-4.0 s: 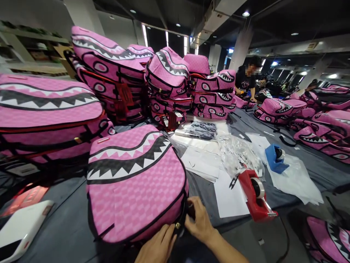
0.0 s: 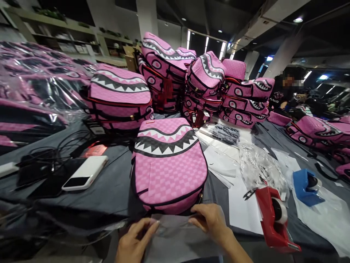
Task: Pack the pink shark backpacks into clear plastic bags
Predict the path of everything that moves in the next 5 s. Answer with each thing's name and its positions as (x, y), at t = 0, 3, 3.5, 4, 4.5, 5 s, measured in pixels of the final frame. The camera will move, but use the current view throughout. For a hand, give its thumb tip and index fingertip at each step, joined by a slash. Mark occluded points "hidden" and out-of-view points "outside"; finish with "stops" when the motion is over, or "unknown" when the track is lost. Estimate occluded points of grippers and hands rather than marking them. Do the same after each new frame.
pink shark backpack: (170, 167) (170, 167) (161, 159) (155, 158) (152, 158) (153, 160)
translucent plastic wrapping sheet: (183, 237) hidden (164, 210) (164, 187) (159, 189) (156, 209)

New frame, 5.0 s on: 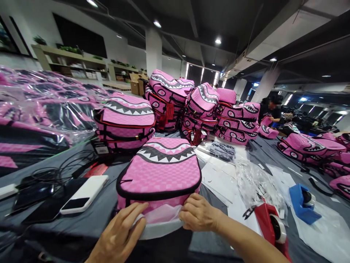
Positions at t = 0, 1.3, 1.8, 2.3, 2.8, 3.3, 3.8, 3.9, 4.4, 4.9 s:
pink shark backpack: (161, 175) (164, 182) stops
translucent plastic wrapping sheet: (161, 223) (175, 237) (175, 241) (170, 245) (183, 238) (185, 233) (185, 233) (187, 233) (188, 232) (185, 234)
left hand: (133, 223)/(147, 218) (154, 239)/(167, 233) (165, 245)/(166, 256) (155, 258)/outside (183, 240)/(179, 251) (180, 244)/(180, 246) stops
right hand: (179, 221)/(179, 219) (187, 224)/(186, 227) (186, 229)/(187, 232) (187, 233)/(189, 235) (196, 233)/(194, 227) (196, 215)/(194, 220) (197, 210)/(197, 216) (197, 211)/(198, 215) (197, 215)/(198, 216) (195, 215)/(195, 218)

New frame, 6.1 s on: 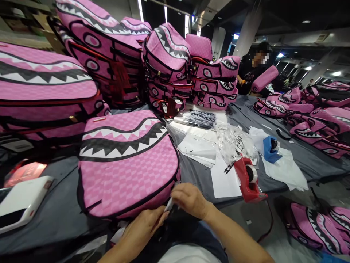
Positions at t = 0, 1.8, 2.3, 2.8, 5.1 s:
pink shark backpack: (129, 162) (135, 151) hidden hidden hidden
translucent plastic wrapping sheet: (167, 207) (179, 179) hidden hidden (181, 179)
left hand: (167, 211)/(166, 220) (177, 191)/(177, 186) unknown
right hand: (173, 199)/(170, 199) (249, 183)/(248, 178) (261, 187)/(258, 192) (218, 199)/(217, 207) (187, 181)/(183, 180)

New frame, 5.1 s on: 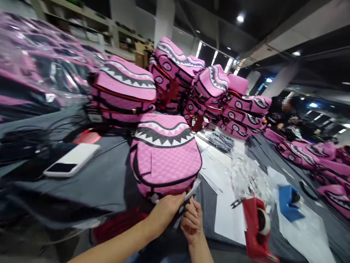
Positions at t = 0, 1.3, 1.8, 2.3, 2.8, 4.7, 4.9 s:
pink shark backpack: hidden (173, 159) (156, 172) (157, 169) stops
translucent plastic wrapping sheet: (189, 194) (184, 200) (131, 206) stops
translucent plastic wrapping sheet: (230, 218) (230, 218) (230, 218) (225, 215) (226, 214) (158, 224) (158, 227)
right hand: (194, 199)/(189, 196) (204, 180)/(202, 173) (151, 196)/(153, 172) (221, 220)/(224, 221) (219, 210)/(219, 215) (164, 211)/(162, 209) (165, 210)/(161, 210)

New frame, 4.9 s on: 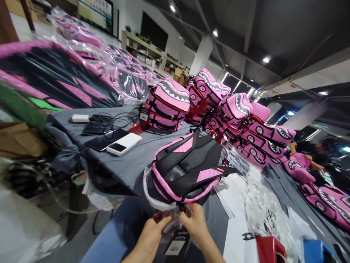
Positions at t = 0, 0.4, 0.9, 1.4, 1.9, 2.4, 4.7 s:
translucent plastic wrapping sheet: (174, 226) (179, 229) (172, 222) (182, 223) (176, 234) (176, 234) (190, 233)
left hand: (175, 214)/(173, 209) (176, 214)/(174, 208) (176, 212)/(174, 211) (180, 211)/(176, 210) (181, 212)/(174, 213) (178, 214)/(176, 212) (188, 213)/(183, 213)
right hand: (181, 213)/(177, 211) (190, 207)/(187, 211) (180, 208)/(175, 214) (183, 217)/(181, 214) (178, 214)/(175, 216) (184, 208)/(179, 214) outside

